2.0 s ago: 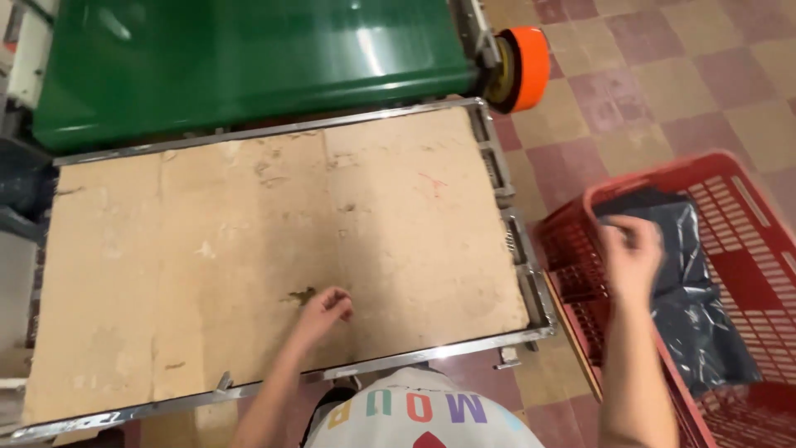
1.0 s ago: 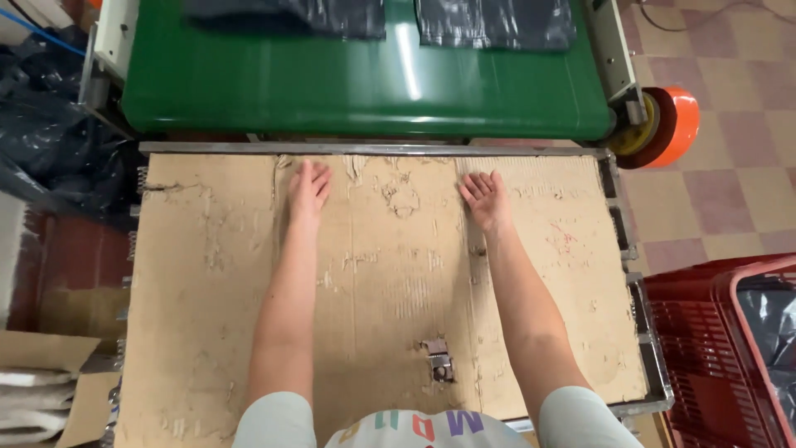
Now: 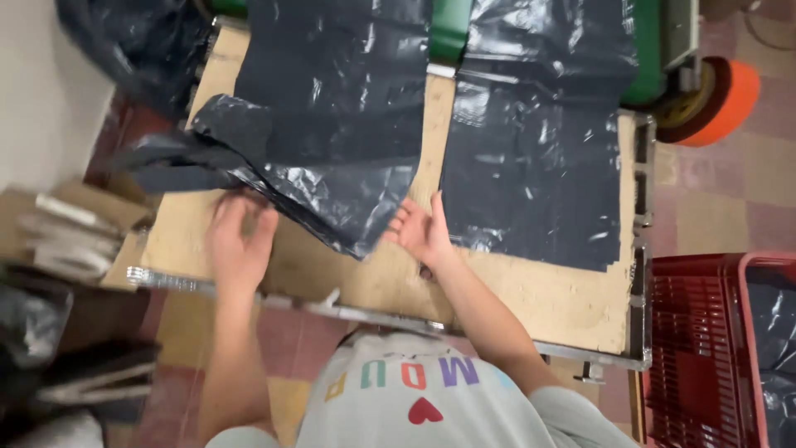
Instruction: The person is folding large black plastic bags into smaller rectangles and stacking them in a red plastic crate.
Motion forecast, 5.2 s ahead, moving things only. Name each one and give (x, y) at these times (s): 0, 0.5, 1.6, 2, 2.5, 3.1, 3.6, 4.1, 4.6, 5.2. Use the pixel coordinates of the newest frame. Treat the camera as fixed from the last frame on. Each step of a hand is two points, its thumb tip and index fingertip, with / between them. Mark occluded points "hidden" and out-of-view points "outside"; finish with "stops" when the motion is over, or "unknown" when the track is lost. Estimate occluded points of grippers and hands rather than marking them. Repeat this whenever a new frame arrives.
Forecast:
black plastic bag: (317, 124) (305, 181) (277, 165) (232, 215) (252, 171) (320, 155) (319, 147) (316, 139) (314, 207) (308, 211)
left hand: (264, 207)/(252, 207) (292, 279)/(296, 257) (283, 292)/(271, 251) (127, 345)/(148, 310) (126, 93)/(169, 99) (254, 130)/(234, 125) (344, 165)/(333, 131) (306, 133)/(324, 137) (225, 156)/(238, 161) (312, 222)/(295, 186)
right hand: (444, 195)/(401, 198) (387, 238)/(402, 217) (360, 230)/(382, 204) (379, 314)/(361, 304) (412, 154)/(414, 160) (394, 109)/(413, 105) (379, 106)/(408, 97) (370, 90)/(386, 55) (409, 234)/(397, 230) (326, 214)/(340, 177)

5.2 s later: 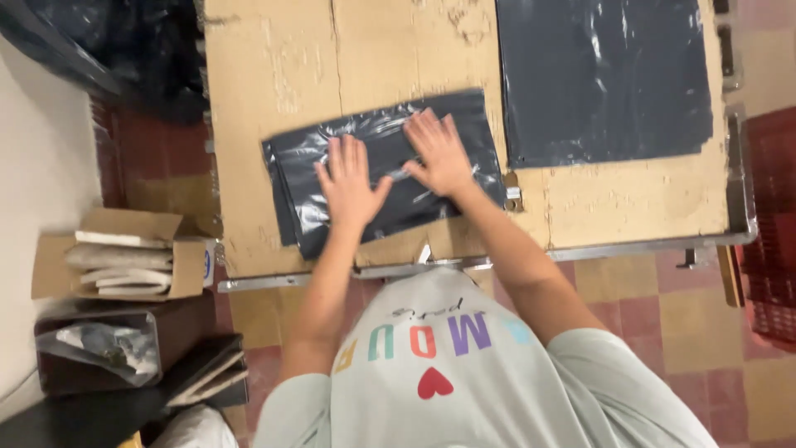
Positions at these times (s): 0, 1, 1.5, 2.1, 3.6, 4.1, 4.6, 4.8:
black plastic bag: (386, 171) (398, 175) (347, 183) (340, 186) stops
black plastic bag: (604, 80) (604, 80) (582, 80) (580, 41) (516, 96) (527, 93) (536, 93) (537, 136)
left hand: (389, 181)/(362, 147) (333, 192)/(333, 191) (365, 160)/(344, 140) (573, 171)/(564, 129) (482, 59)/(462, 61) (510, 67)/(501, 43) (541, 69)/(542, 60) (470, 68)/(496, 73)
right hand: (402, 168)/(406, 124) (438, 203)/(430, 211) (634, 136)/(646, 131) (677, 95)/(704, 65) (625, 10)/(633, 10) (621, 10)/outside outside (712, 110)/(697, 102)

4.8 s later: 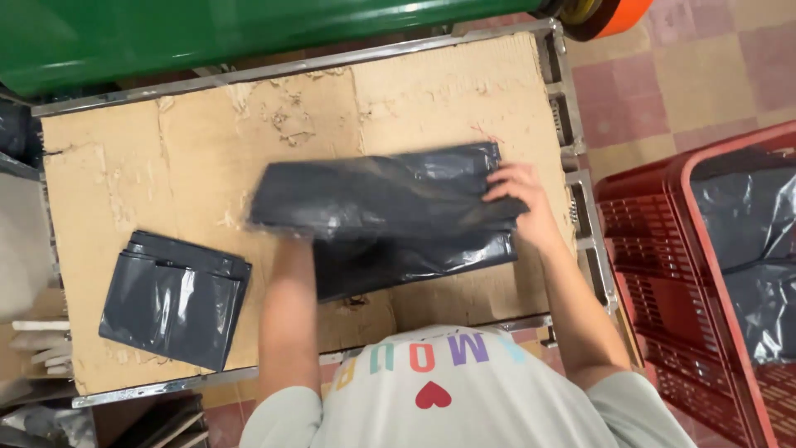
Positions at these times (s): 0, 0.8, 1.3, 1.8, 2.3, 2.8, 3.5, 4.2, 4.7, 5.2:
black plastic bag: (175, 300) (175, 300) (175, 300) (175, 300) (175, 300) (175, 300) (204, 275) (204, 276) hidden hidden
black plastic bag: (392, 214) (401, 229) (398, 224) (412, 268) (435, 235) (338, 319) (224, 355) (174, 286) (195, 306) (476, 299)
left hand: (295, 167)/(332, 163) (391, 224)/(379, 194) (357, 297)/(349, 280) (393, 254)/(397, 270) (388, 226)/(369, 217) (275, 338)/(259, 329) (126, 284)/(110, 287) (115, 293)/(96, 291) (167, 294)/(147, 277) (351, 358)/(333, 339)
right hand: (485, 212)/(484, 198) (377, 218)/(378, 186) (394, 286)/(387, 251) (439, 315)/(435, 308) (474, 267)/(468, 266) (382, 277)/(387, 266) (245, 324)/(254, 311) (216, 288)/(234, 270) (227, 306)/(249, 252) (530, 330)/(524, 325)

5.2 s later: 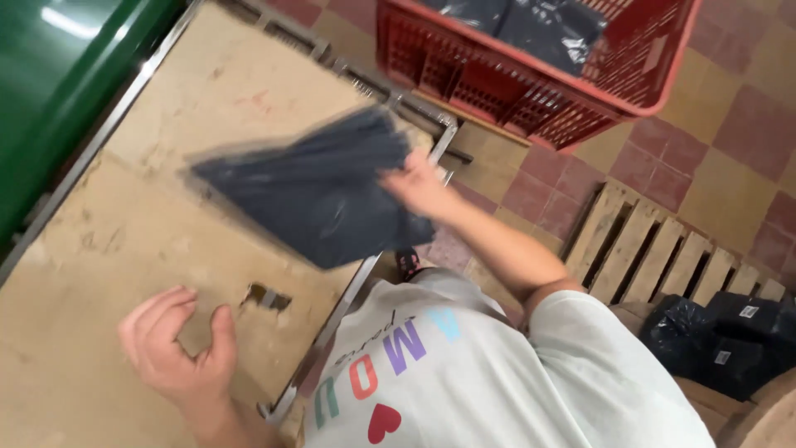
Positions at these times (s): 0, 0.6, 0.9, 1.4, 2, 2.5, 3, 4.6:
black plastic bag: (323, 189) (543, 34) (547, 43) (534, 31) (534, 31) (534, 31) (534, 31) hidden
left hand: (224, 302)/(198, 304) (312, 208)/(307, 207) (320, 202)/(316, 202) (336, 210)/(332, 213) outside outside outside outside
right hand: (379, 170)/(371, 171) (565, 39)/(572, 36) (565, 61)/(583, 56) outside outside outside (149, 393)/(126, 416) (157, 432)/(169, 410)

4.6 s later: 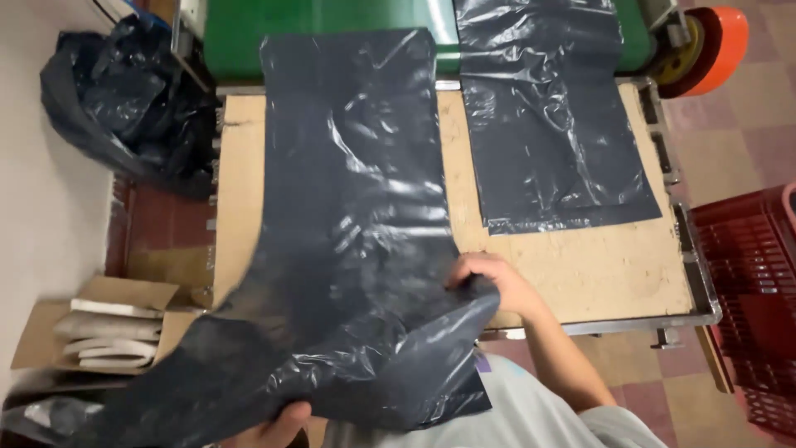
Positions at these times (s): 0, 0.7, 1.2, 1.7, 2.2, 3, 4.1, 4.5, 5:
black plastic bag: (348, 243) (354, 178) (356, 182) (356, 179) (357, 192) (352, 187) (363, 239) (364, 244) (362, 247)
left hand: (295, 358)/(289, 348) (290, 278)/(271, 284) (277, 288)/(280, 283) (289, 287)/(278, 289) (366, 260)/(355, 234) (376, 190)/(359, 162) (280, 210)/(280, 209) (359, 222)/(344, 196) (321, 318)/(310, 295)
right hand: (462, 284)/(456, 277) (445, 245)/(463, 222) (449, 257)/(464, 249) (458, 260)/(463, 260) (388, 254)/(389, 226) (402, 130)/(432, 110) (451, 238)/(452, 238) (362, 230)/(360, 204) (376, 274)/(375, 240)

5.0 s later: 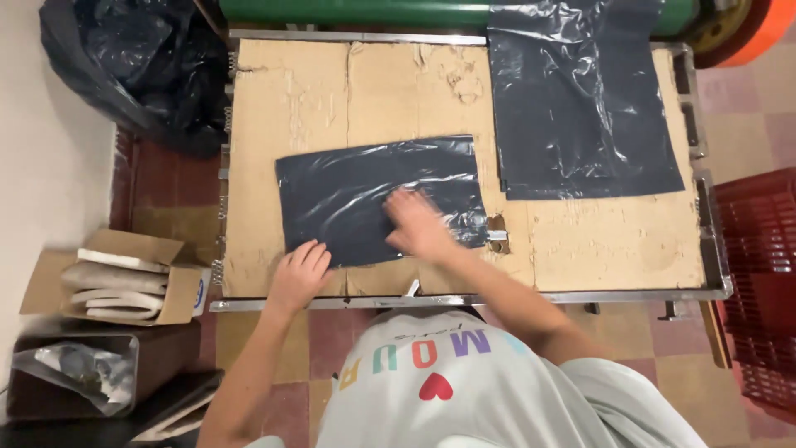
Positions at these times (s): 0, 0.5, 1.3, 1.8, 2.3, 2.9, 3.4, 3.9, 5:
black plastic bag: (582, 97) (582, 97) (566, 91) (560, 84) (564, 66) (584, 58) (653, 193) (536, 160) (552, 180)
left hand: (335, 269)/(325, 246) (339, 214)/(345, 223) (519, 187)/(517, 163) (553, 180)/(554, 177) (551, 199)/(556, 179) (536, 173)/(538, 156) (613, 259)/(613, 272) (501, 98)/(485, 106) (528, 124)/(545, 130)
right hand: (393, 229)/(395, 195) (416, 253)/(417, 260) (642, 159)/(664, 160) (657, 153)/(676, 151) (653, 89)/(656, 87) (718, 76)/(729, 57) outside (633, 102)/(637, 103) (673, 122)/(679, 112)

